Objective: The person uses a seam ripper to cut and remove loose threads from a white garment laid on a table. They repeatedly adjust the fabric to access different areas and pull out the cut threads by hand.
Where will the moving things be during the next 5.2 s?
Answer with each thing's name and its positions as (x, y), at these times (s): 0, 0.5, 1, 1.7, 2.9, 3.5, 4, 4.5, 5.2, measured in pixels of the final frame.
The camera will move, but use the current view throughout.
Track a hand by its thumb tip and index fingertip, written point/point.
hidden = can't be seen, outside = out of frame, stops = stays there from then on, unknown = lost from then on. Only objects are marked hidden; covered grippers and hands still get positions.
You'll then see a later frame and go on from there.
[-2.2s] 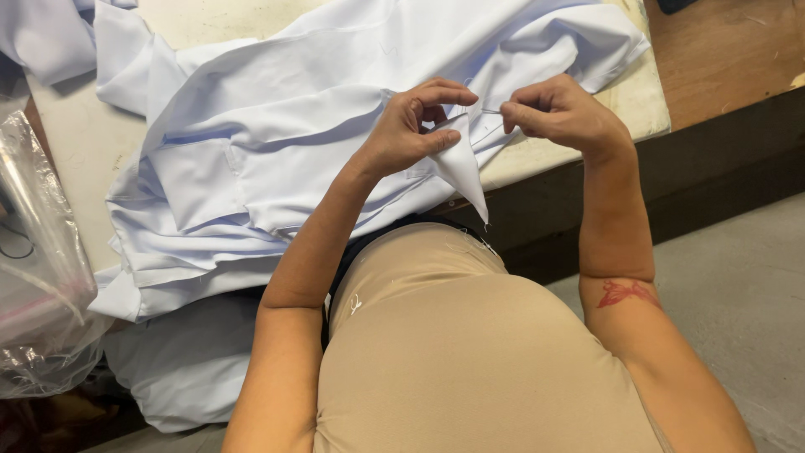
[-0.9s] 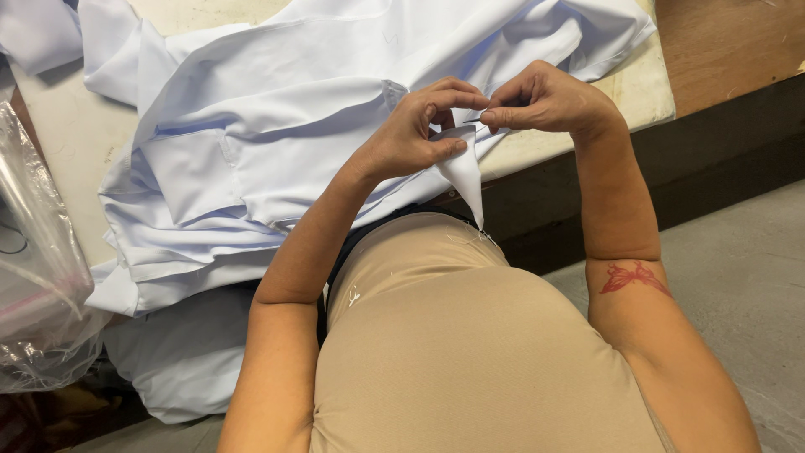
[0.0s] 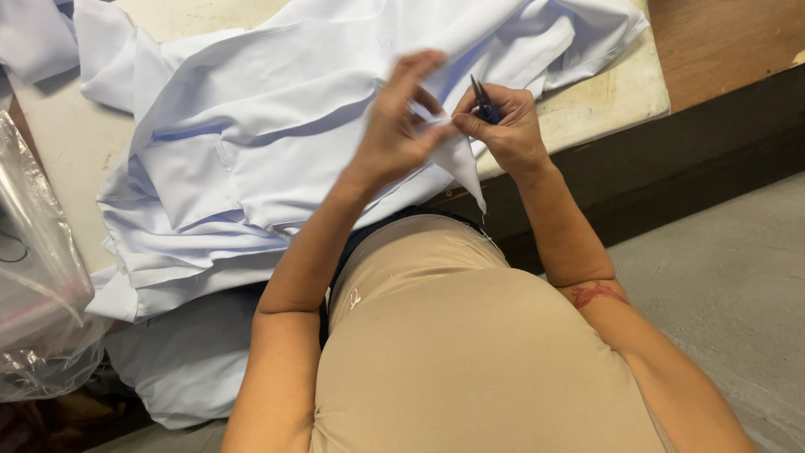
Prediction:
blue thread snips: (485, 104) (501, 94) (493, 119) (538, 94) (409, 42) (411, 92) (408, 91) (445, 61) (404, 92)
left hand: (438, 118)/(424, 54) (467, 127)/(465, 116) (451, 123)/(453, 117) (343, 147)/(356, 142) (357, 103)/(330, 74) (385, 92)/(380, 88) (390, 93)/(388, 91) (359, 74)/(355, 46) (378, 146)/(349, 88)
right hand: (456, 120)/(459, 118) (472, 100)/(472, 106) (481, 110)/(484, 114) (518, 84)/(519, 95) (412, 45)/(407, 51) (398, 90)/(404, 89) (396, 89)/(402, 95) (444, 61)/(445, 72) (410, 69)/(402, 82)

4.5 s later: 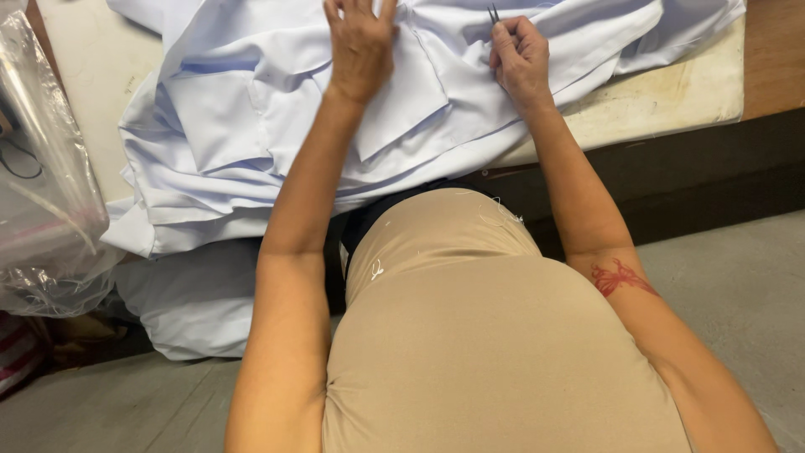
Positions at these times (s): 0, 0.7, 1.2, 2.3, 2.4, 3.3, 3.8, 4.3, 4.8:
white garment with pockets: (384, 76) (378, 79) (378, 85) (333, 71) (328, 64) (333, 93) (327, 92) (323, 87) (339, 88)
blue thread snips: (497, 25) (448, 54) (670, 37) (680, 15) (622, 26) (611, 26) outside outside (714, 27)
left hand: (402, 26)/outside (410, 111)/(388, 42) (365, 177)/(368, 139) (228, 155)/(243, 142) (321, 117)/(328, 96) (450, 135)/(459, 89) (443, 145)/(453, 93) (476, 114)/(503, 82) (524, 60)/(533, 30)
right hand: (497, 26)/(494, 38) (460, 28)/(447, 43) (650, 29)/(683, 16) (665, 21)/(662, 17) (609, 24)/(607, 17) (562, 48)/(600, 20) outside (609, 2)/(598, 2) (690, 12)/(648, 17)

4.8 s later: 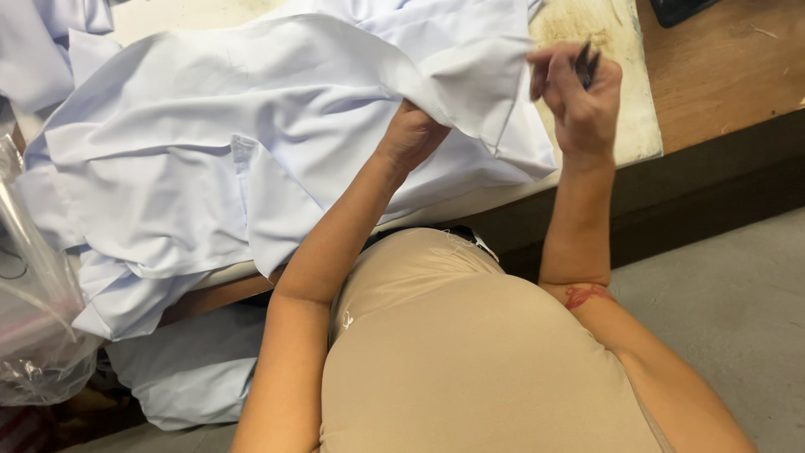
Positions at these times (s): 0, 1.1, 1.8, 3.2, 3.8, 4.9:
white garment with pockets: (287, 148) (306, 145) (306, 153) (298, 155) (298, 156) (303, 151)
blue thread snips: (585, 68) (580, 85) (372, 154) (351, 178) (351, 169) (378, 133)
left hand: (452, 107)/(455, 81) (299, 242)/(251, 194) (319, 190)/(319, 185) (326, 173)/(332, 165) (325, 174)/(329, 163) (273, 110)/(276, 111)
right hand: (560, 59)/(535, 64) (558, 95)/(583, 83) (349, 170)/(347, 164) (340, 160)/(352, 188) (335, 173)/(349, 173) (359, 135)/(374, 140)

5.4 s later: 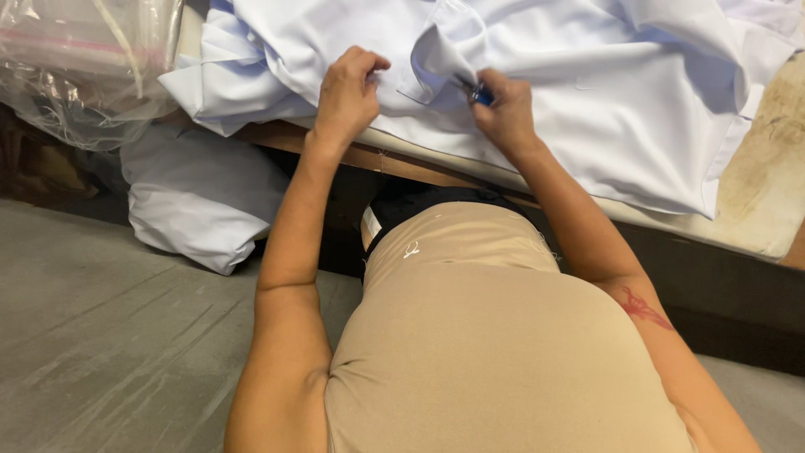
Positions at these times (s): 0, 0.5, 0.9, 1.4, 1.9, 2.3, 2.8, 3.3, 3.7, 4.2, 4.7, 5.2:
white garment with pockets: (472, 63) (477, 63) (459, 64) (465, 62) (453, 57) (448, 52) (442, 55) (445, 57) (448, 59) (446, 61) (449, 63) (455, 64)
blue thread snips: (477, 91) (499, 111) (455, 84) (484, 56) (475, 52) (458, 88) (454, 85) (452, 84) (453, 83) (456, 66) (475, 60) (485, 65)
left hand: (372, 76)/(385, 66) (404, 89)/(423, 72) (433, 82)/(429, 75) (435, 89)/(421, 68) (437, 84)/(424, 65) (427, 76)/(416, 51) (428, 80)/(416, 53) (431, 80)/(418, 55) (431, 81)/(419, 57) (439, 97)/(414, 79) (431, 85)/(424, 89) (440, 90)/(429, 92)
right hand: (471, 88)/(469, 76) (483, 104)/(490, 100) (435, 96)/(437, 96) (460, 63)/(461, 72) (451, 55)/(452, 65) (457, 80)/(456, 100) (452, 82)/(447, 96) (451, 81)/(446, 95) (452, 81)/(448, 95) (439, 77)/(441, 75) (452, 62)/(452, 60) (478, 67)/(478, 72)

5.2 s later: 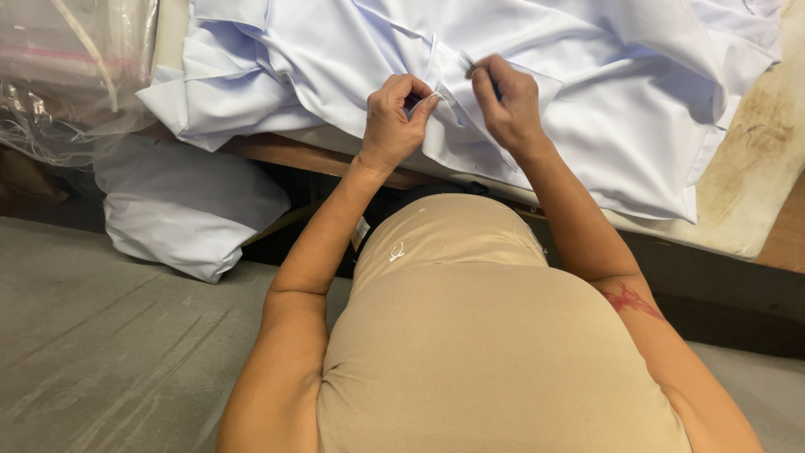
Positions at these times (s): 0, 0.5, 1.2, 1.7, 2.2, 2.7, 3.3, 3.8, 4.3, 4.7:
white garment with pockets: (453, 70) (451, 71) (448, 68) (442, 72) (445, 70) (438, 67) (464, 35) (485, 43) (474, 43) (460, 54)
blue thread snips: (481, 72) (465, 96) (474, 86) (493, 67) (472, 94) (497, 98) (668, 53) (595, 97) (604, 110) (517, 121)
left hand: (438, 97)/(427, 98) (438, 98)/(431, 103) (436, 99)/(432, 101) (443, 96)/(436, 101) (441, 96)/(434, 99) (356, 79)/(371, 67) (304, 86)/(296, 55) (568, 52)/(555, 45) (494, 86)/(496, 97) (483, 111)/(482, 117)
right hand: (474, 73)/(473, 78) (447, 96)/(463, 93) (455, 86)/(472, 87) (474, 59)/(472, 73) (457, 87)/(472, 97) (474, 93)/(481, 97) (661, 45)/(659, 49) (582, 94)/(608, 87) (586, 111)/(592, 102) (530, 96)/(506, 131)

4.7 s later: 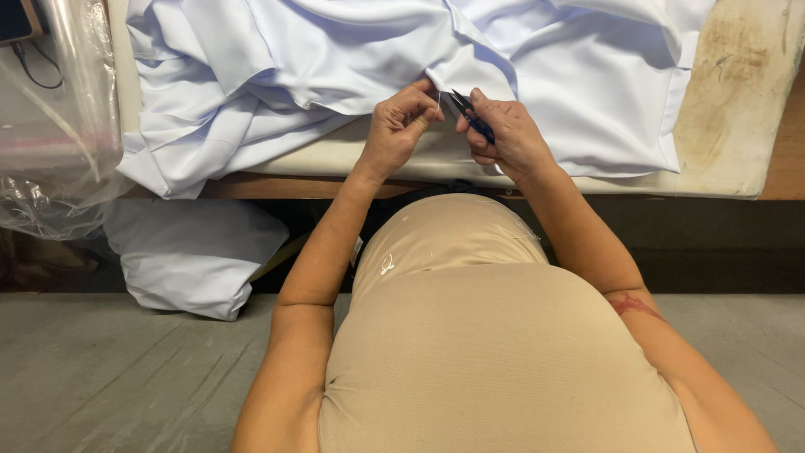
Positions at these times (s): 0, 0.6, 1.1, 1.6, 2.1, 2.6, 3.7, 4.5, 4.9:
white garment with pockets: (402, 63) (401, 65) (405, 66) (411, 66) (407, 60) (408, 40) (413, 33) (435, 47) (438, 52)
blue thread snips: (472, 116) (466, 114) (468, 107) (460, 118) (471, 103) hidden (469, 6) (698, 128) (653, 158)
left hand: (439, 112)/(440, 119) (438, 118)/(438, 121) (427, 122)/(430, 128) (427, 127)/(429, 133) (421, 87)/(428, 94) outside outside (412, 56)/(422, 20) (421, 36)/(438, 34)
right hand: (478, 89)/(463, 128) (470, 89)/(462, 129) (455, 107)/(464, 103) (448, 123)/(463, 114) (460, 104)/(471, 102) unknown

